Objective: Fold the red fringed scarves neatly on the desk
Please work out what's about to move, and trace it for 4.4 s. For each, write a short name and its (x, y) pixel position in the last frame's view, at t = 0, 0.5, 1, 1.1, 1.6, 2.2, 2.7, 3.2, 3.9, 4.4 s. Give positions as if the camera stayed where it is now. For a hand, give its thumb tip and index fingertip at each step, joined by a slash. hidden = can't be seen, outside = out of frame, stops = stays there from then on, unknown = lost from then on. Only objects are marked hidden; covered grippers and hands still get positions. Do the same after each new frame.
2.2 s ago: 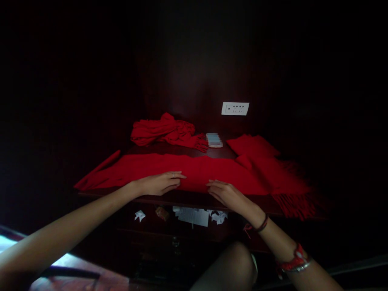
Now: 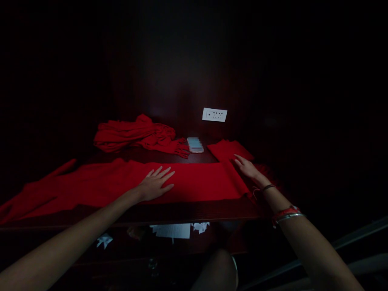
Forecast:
right hand: (234, 161)/(232, 156) (236, 166)/(233, 164) (247, 160)/(247, 159) (244, 162)/(242, 161) (239, 174)/(238, 165) (217, 190)/(212, 180) (207, 189)/(202, 178) (195, 180)/(193, 172) (172, 182)/(171, 172) unknown

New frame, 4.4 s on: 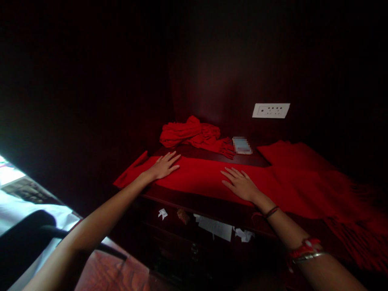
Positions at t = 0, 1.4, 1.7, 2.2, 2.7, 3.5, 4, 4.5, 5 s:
left hand: (177, 165)/(178, 155) (173, 169)/(175, 160) (169, 167)/(174, 158) (166, 181)/(175, 173) (164, 177)/(177, 176) (175, 186)/(178, 178) (178, 183)/(182, 176) (175, 182)/(179, 182) (180, 181)/(185, 177)

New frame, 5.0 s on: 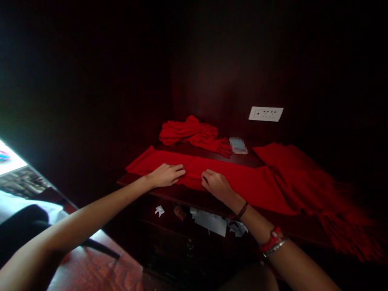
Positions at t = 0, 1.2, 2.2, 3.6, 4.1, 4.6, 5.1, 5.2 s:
left hand: (180, 177)/(184, 174) (175, 177)/(180, 177) (160, 174)/(169, 174) (184, 178)/(188, 167) (188, 166)/(187, 158) (160, 160)/(161, 154) (167, 165)/(169, 158) (170, 164)/(171, 158)
right hand: (204, 179)/(204, 180) (208, 184)/(206, 186) (209, 191)/(204, 191) (208, 204)/(204, 187) (206, 185)/(208, 173) (207, 183)/(211, 174) (207, 179)/(209, 170) (214, 179)/(216, 169)

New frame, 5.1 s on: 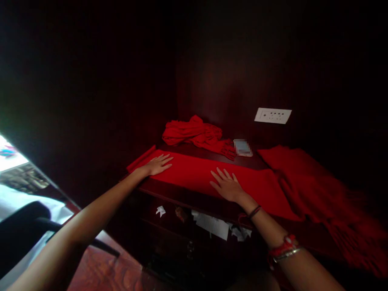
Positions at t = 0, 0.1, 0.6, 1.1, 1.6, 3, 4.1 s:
left hand: (170, 165)/(171, 158) (173, 164)/(173, 158) (207, 172)/(207, 163) (208, 172)/(207, 162) (225, 182)/(228, 171) (250, 198)/(248, 197) (251, 209)/(254, 198)
right hand: (211, 182)/(212, 172) (217, 181)/(219, 172) (248, 183)/(250, 175) (245, 189)/(246, 178) (263, 202)/(260, 188) (280, 207)/(271, 201) (269, 213)/(263, 209)

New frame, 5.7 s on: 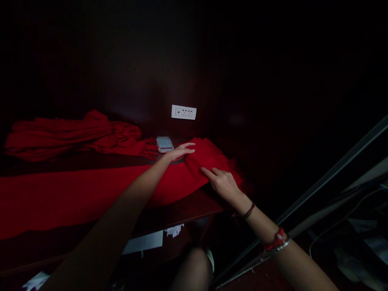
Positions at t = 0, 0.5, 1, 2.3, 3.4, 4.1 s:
long red fringed scarf: (139, 189) (146, 190) (149, 187) (142, 187) stops
left hand: (195, 152)/(197, 145) (219, 141)/(220, 136) (210, 162)/(211, 156) (52, 184)/(53, 166) (13, 231)/(28, 221) outside/(12, 226)
right hand: (211, 177)/(202, 168) (242, 169)/(229, 162) (238, 179)/(233, 176) (63, 236)/(41, 214) (84, 210)/(63, 205) (87, 212)/(79, 211)

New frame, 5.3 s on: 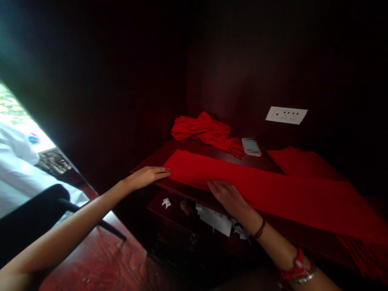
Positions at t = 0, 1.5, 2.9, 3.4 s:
left hand: (159, 175)/(173, 175) (180, 178)/(188, 176) (168, 178)/(180, 177) (177, 169)/(180, 169)
right hand: (220, 190)/(211, 187) (227, 191)/(220, 192) (233, 197)/(225, 196) (230, 198)/(224, 194)

